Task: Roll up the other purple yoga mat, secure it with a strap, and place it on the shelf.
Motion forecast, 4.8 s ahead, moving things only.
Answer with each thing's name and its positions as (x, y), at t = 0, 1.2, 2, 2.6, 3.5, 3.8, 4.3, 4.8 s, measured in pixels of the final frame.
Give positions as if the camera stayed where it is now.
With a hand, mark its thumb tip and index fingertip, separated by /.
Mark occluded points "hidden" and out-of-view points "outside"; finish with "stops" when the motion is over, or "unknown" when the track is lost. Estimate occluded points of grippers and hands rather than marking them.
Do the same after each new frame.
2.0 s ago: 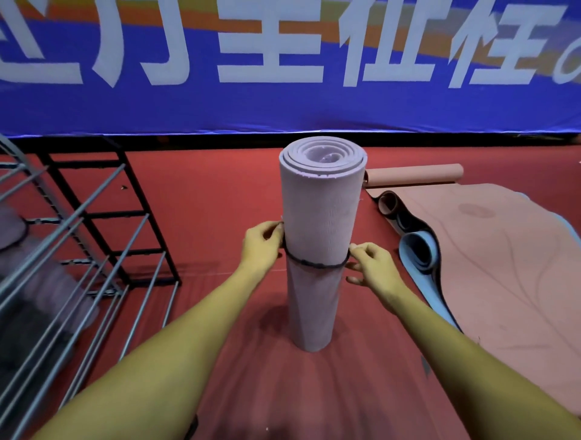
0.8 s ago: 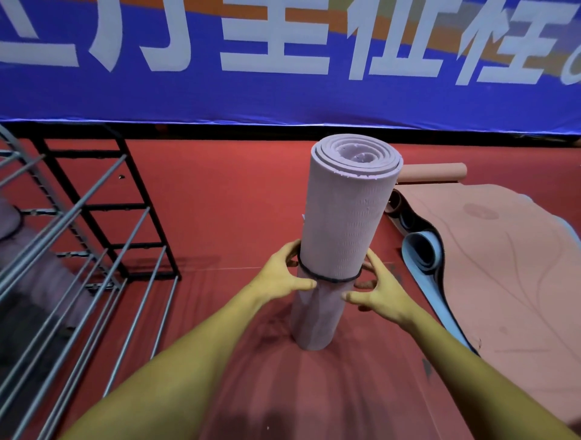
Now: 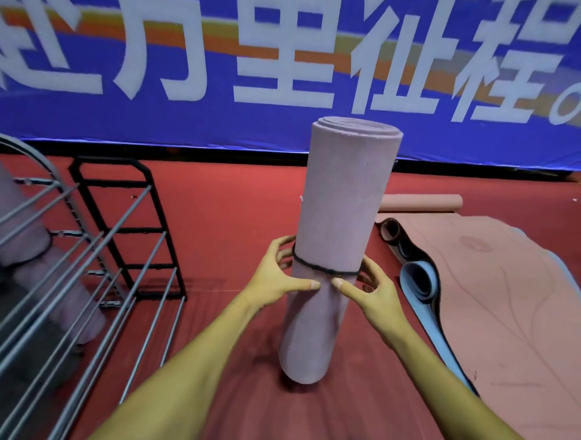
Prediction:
rolled purple yoga mat: (330, 252) hidden hidden hidden hidden hidden hidden outside
black elastic strap: (326, 270) hidden hidden hidden hidden hidden hidden outside
left hand: (317, 290)/(296, 241) outside unknown
right hand: (335, 283)/(351, 250) outside unknown

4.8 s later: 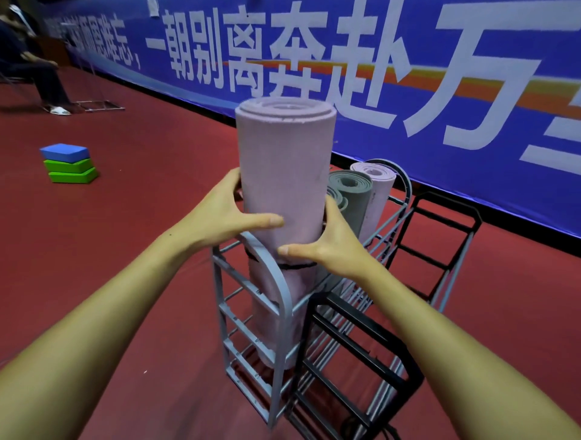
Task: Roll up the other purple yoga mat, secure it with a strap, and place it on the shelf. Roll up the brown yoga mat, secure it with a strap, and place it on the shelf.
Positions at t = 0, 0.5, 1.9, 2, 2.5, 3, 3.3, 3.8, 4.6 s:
rolled purple yoga mat: (284, 245) (275, 278) hidden hidden hidden hidden hidden hidden hidden
left hand: (283, 223)/(262, 172) (273, 243)/(261, 184) outside outside outside outside outside outside outside
right hand: (280, 250)/(307, 192) (282, 233)/(293, 190) outside outside outside outside outside outside outside

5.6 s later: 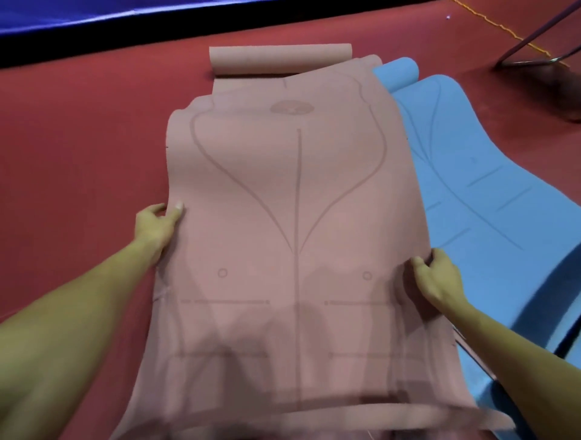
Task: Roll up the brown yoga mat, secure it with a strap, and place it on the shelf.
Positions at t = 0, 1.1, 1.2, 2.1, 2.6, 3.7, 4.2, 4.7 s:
pinkish-brown yoga mat with line pattern: (295, 127) (229, 161) (220, 150) (90, 211) (27, 204) (80, 249) (80, 249) (127, 271)
left hand: (182, 203)/(169, 209) (112, 208)/(117, 220) (96, 217)/(97, 227) outside outside (33, 331)/(26, 314) outside outside
right hand: (415, 259)/(423, 268) (330, 211)/(345, 180) (323, 210)/(335, 180) (245, 256)/(251, 254) (206, 203)/(208, 196) (223, 334)/(226, 303) unknown

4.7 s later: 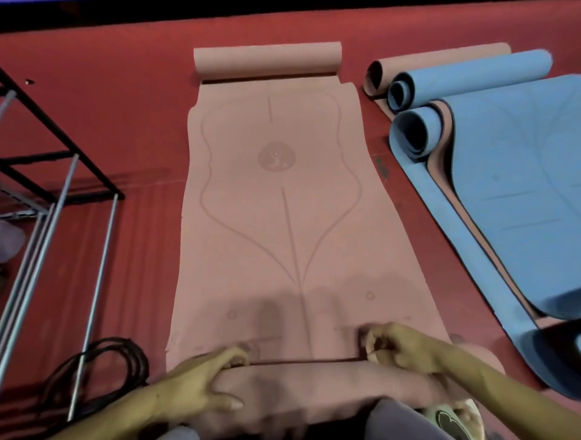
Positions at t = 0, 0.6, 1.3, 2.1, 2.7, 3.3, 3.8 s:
left hand: (245, 405)/(250, 362) (244, 408)/(250, 398) (247, 402)/(229, 424) (247, 416)/(243, 410) (246, 424)/(246, 405) (245, 408)/(253, 392) (237, 419)/(249, 384)
right hand: (373, 363)/(372, 364) (363, 383)/(368, 366) (365, 391)/(372, 391) (365, 394)/(374, 391) (368, 403)/(363, 388) (359, 388)/(360, 367) (367, 402)/(359, 367)

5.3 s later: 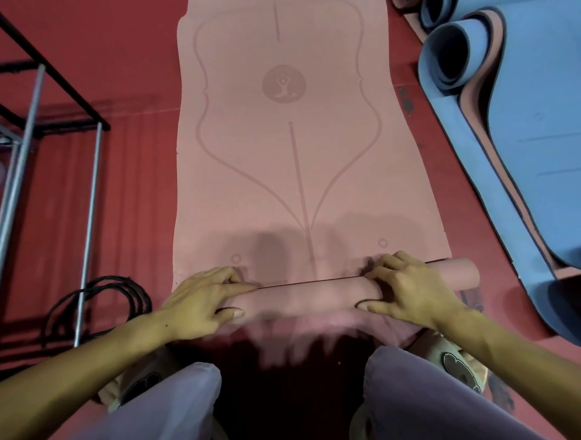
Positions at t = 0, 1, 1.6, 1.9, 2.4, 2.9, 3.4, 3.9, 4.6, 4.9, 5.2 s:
pinkish-brown yoga mat with line pattern: (286, 98) (285, 94) (288, 108) (288, 111) (287, 112) (284, 109) (284, 108) (284, 108) (285, 107) (285, 107) (285, 112)
left hand: (241, 312)/(261, 281) (245, 298)/(249, 266) (229, 297)/(239, 277) (227, 294)/(238, 279) (229, 281)/(240, 269) (238, 294)/(243, 257) (229, 266)/(240, 240) (229, 259)/(233, 242) (237, 273)/(232, 240) (229, 272)/(228, 233) (231, 267)/(235, 233)
right hand: (360, 301)/(369, 278) (360, 262)/(363, 253) (356, 289)/(355, 265) (357, 292)/(350, 263) (357, 283)/(358, 259) (352, 269)/(357, 254) (345, 261)/(358, 239) (349, 258)/(362, 242) (337, 252)/(356, 229) (344, 262)/(355, 225) (349, 252)/(360, 227)

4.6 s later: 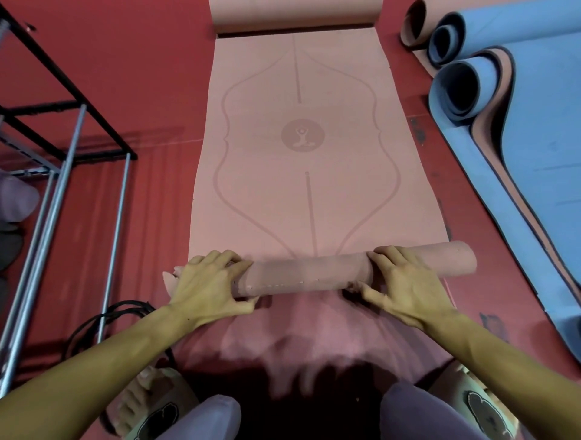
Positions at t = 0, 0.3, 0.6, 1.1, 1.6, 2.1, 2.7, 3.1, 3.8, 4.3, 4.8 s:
pinkish-brown yoga mat with line pattern: (304, 142) (304, 141) (304, 146) (304, 166) (304, 166) (303, 165) (301, 165) (301, 164) (302, 163) (304, 177) (305, 196)
left hand: (255, 301)/(251, 267) (246, 299)/(246, 260) (249, 294)/(253, 260) (243, 318)/(232, 273) (233, 333)/(232, 286) (231, 305)/(225, 290) (229, 290)/(216, 270) (232, 277)/(238, 259) (248, 303)/(240, 261) (242, 304)/(250, 266) (234, 314)/(248, 278)
right hand: (355, 282)/(373, 257) (361, 291)/(372, 253) (367, 282)/(378, 255) (369, 299)/(379, 278) (366, 297)/(375, 273) (357, 299)/(371, 265) (355, 281)/(370, 259) (353, 265)/(368, 252) (346, 269)/(368, 247) (354, 286)/(363, 256) (349, 296)/(352, 270)

